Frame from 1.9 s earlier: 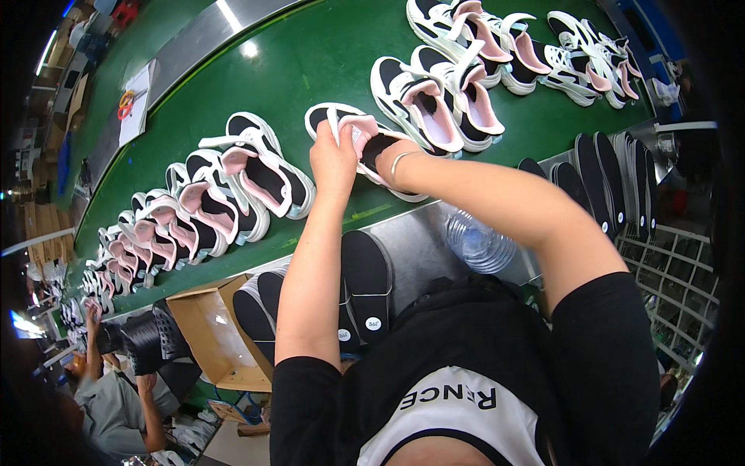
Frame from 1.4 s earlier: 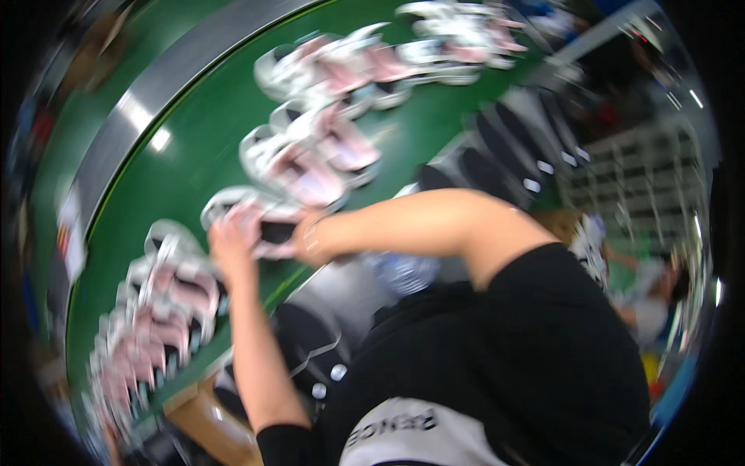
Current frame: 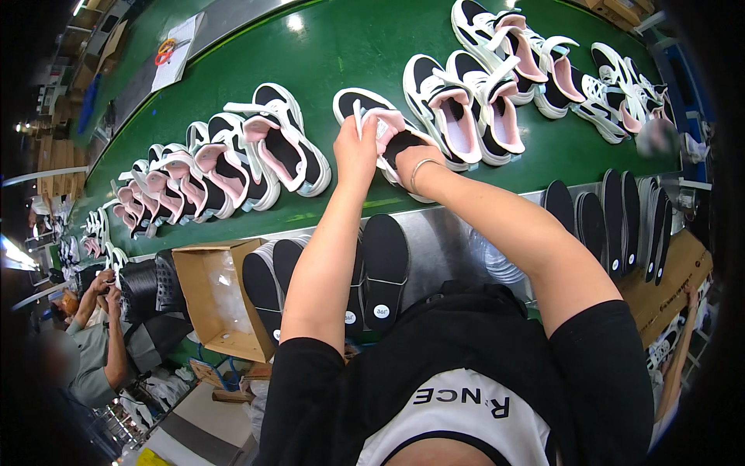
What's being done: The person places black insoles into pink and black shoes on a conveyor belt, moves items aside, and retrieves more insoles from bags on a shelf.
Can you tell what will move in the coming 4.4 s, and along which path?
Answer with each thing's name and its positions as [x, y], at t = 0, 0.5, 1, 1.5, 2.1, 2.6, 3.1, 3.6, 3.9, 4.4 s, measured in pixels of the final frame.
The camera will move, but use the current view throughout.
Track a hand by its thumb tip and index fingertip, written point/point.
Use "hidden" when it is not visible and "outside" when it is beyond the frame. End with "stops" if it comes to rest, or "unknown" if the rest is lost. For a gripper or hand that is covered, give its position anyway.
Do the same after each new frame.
pink and black sneaker: [382, 137] [382, 140] [372, 138] [399, 123] [389, 134] [363, 121] [379, 118] stops
pink and black sneaker: [442, 113] [442, 113] [442, 113] [442, 113] [442, 113] [442, 113] [424, 101] [407, 106] [477, 93] [473, 106]
pink and black sneaker: [489, 107] [489, 107] [489, 107] [489, 107] [489, 107] [489, 107] [477, 106] [464, 108] [524, 100] [529, 102]
pink and black sneaker: [495, 49] [495, 49] [495, 49] [495, 49] [495, 49] [495, 49] [495, 49] [517, 97] [545, 82] [545, 84]
pink and black sneaker: [549, 72] [549, 72] [549, 72] [549, 72] [549, 72] [549, 72] [534, 51] [549, 95] [571, 89] [574, 94]
black insole: [398, 146] [401, 151] [392, 152] [391, 146] [390, 141] [356, 124] [358, 136] [358, 136] [358, 136] hidden
clear plastic water bottle: [498, 254] [498, 254] [498, 254] [498, 254] [507, 238] [513, 238] stops
left hand: [375, 118]/[373, 127] [357, 110]/[371, 120] [350, 109]/[366, 122] [348, 100]/[353, 112] [421, 207]/[410, 169] [359, 179]/[369, 148] [487, 167]/[479, 130] [472, 153]/[463, 138] [533, 147]/[528, 121] [473, 69]/[470, 73]
right hand: [408, 174]/[408, 171] [425, 201]/[422, 192] [400, 182]/[404, 172] [389, 151]/[391, 149] [510, 265]/[512, 259] unknown

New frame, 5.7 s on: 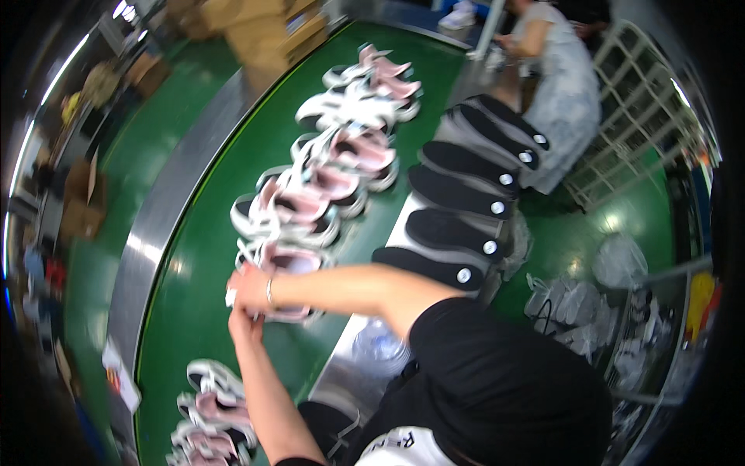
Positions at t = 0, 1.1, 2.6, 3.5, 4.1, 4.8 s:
pink and black sneaker: [283, 308] [278, 292] hidden [258, 318] stops
black insole: hidden hidden [640, 314] [656, 296] [515, 308] [340, 314]
black insole: hidden hidden hidden hidden [555, 289] [421, 287]
left hand: [239, 298]/[243, 292] [309, 309]/[278, 301] [540, 333]/[538, 318] [580, 323]/[566, 317] [528, 333]/[530, 322] [390, 348]/[383, 337]
right hand: [251, 306]/[250, 302] [509, 307]/[506, 303] [632, 318]/[636, 311] [647, 296]/[648, 294] [582, 290]/[586, 286] [425, 292]/[414, 280]

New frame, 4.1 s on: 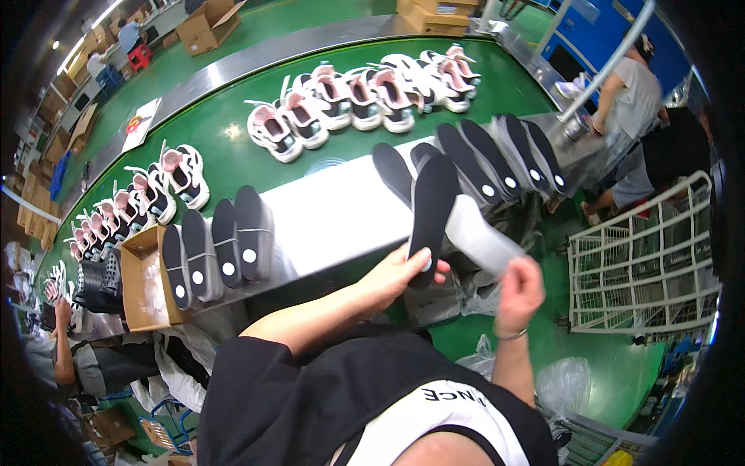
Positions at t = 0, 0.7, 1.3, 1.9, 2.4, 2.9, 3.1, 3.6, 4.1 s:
pink and black sneaker: [274, 132] [274, 132] [274, 139] [281, 149] [285, 152] [285, 154] [285, 152] [275, 153] [290, 151]
black insole: [432, 216] [303, 124] [284, 118] [284, 136] [285, 143] [289, 148] [285, 143] [277, 137] [293, 146]
black insole: [480, 236] [379, 156] stops
left hand: [429, 248]/[440, 257] [325, 175]/[328, 172] [275, 120]/[265, 117] [276, 134]/[276, 134] [278, 151]/[274, 138] [277, 148]/[274, 138] [278, 149]/[277, 138] [266, 155]/[272, 142] [283, 148]/[287, 140]
right hand: [509, 270]/[514, 263] [378, 161]/[378, 152] [308, 134]/[311, 134] [307, 154]/[308, 147] [291, 163]/[295, 165] [293, 166]/[291, 164] [300, 167]/[301, 169] [297, 163]/[289, 156] [293, 160]/[299, 163]

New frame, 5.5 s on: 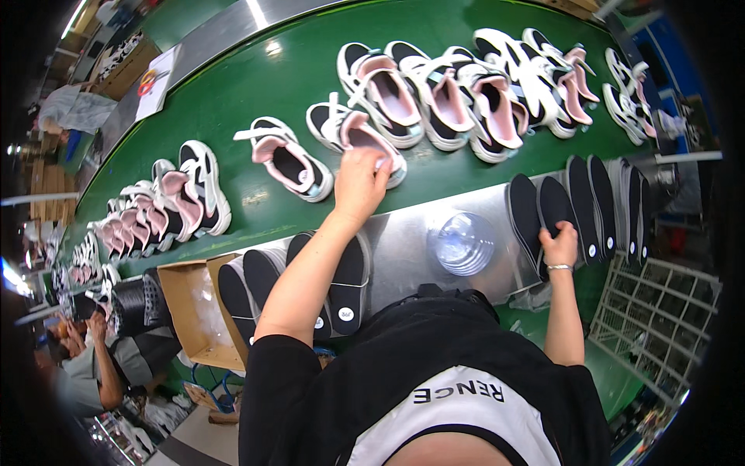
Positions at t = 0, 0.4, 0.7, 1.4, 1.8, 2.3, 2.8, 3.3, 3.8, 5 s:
pink and black sneaker: [355, 142] [373, 156] [359, 150] [371, 157] [374, 156] [359, 161] [364, 160] [362, 158] [327, 147] [327, 147]
pink and black sneaker: [381, 93] [381, 93] [381, 93] [381, 93] [381, 93] [381, 93] [381, 93] [381, 93] [379, 89] [477, 87]
pink and black sneaker: [518, 76] [518, 76] [518, 76] [518, 76] [518, 76] [518, 76] [518, 76] [518, 76] [508, 74] [560, 73]
black insole: [525, 221] [451, 194] [377, 156] [394, 162] [395, 149] [387, 154] [379, 160] [381, 165] [323, 158] [323, 158]
left hand: [387, 164]/[374, 153] [352, 129]/[342, 126] [357, 139]/[346, 136] [364, 136]/[352, 135] [364, 138]/[353, 137] [343, 146]/[333, 145] [346, 144]/[338, 142] [348, 141]/[336, 137] [397, 111]/[371, 95] [483, 114]/[463, 98]
right hand: [547, 229]/[560, 225] [441, 179]/[445, 192] [392, 176]/[393, 170] [419, 177]/[425, 164] [398, 163]/[398, 161] [385, 176]/[377, 172] [391, 182]/[388, 179] [408, 200]/[401, 194] [525, 119]/[539, 94] [600, 141]/[597, 140]

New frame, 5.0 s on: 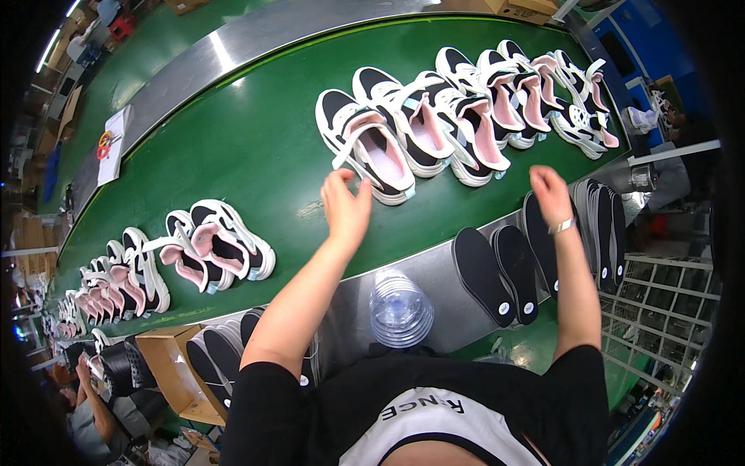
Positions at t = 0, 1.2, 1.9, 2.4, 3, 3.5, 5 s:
tied plastic bag of insoles: hidden hidden [451, 246] [451, 246] [442, 232] [449, 234] [432, 259]
left hand: [375, 180]/[352, 165] [315, 394]/[314, 397] [409, 448]/[406, 457] [463, 372]/[456, 375] [430, 247]/[430, 228] [447, 250]/[444, 241] [422, 250]/[415, 250]
right hand: [533, 175]/[531, 172] [419, 443]/[401, 458] outside [479, 416]/[471, 417] [443, 377]/[442, 374] [429, 377]/[426, 376] [417, 380]/[415, 380]

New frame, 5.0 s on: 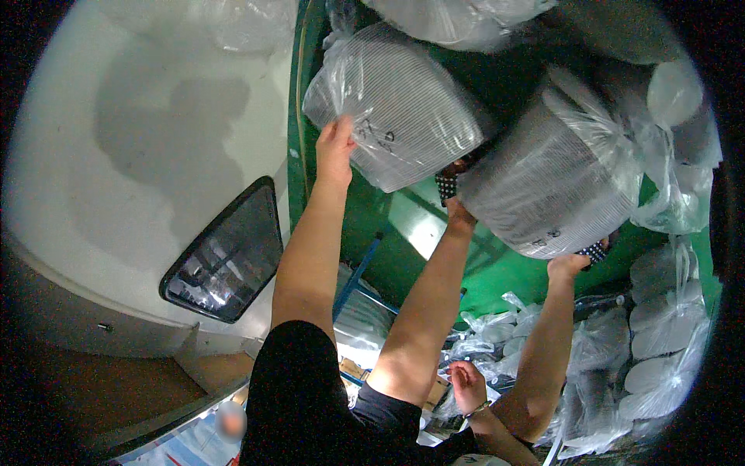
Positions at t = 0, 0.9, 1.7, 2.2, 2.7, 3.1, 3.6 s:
tied plastic bag of insoles: [396, 107] [391, 119] [391, 101] [384, 106] [433, 102] stops
open plastic bag of insoles: [673, 140] [673, 140] [673, 140] [676, 125] [671, 125] [682, 116] [644, 60]
left hand: [342, 119]/[344, 123] [337, 52]/[319, 61] [384, 189]/[371, 188] [380, 176]/[345, 167] [618, 207]/[614, 137] [650, 112]/[614, 45] [634, 94]/[609, 71]
right hand: [450, 371]/[450, 367] [436, 369]/[435, 367] [479, 339]/[475, 331] [693, 182]/[704, 191] [676, 154]/[701, 172] unknown

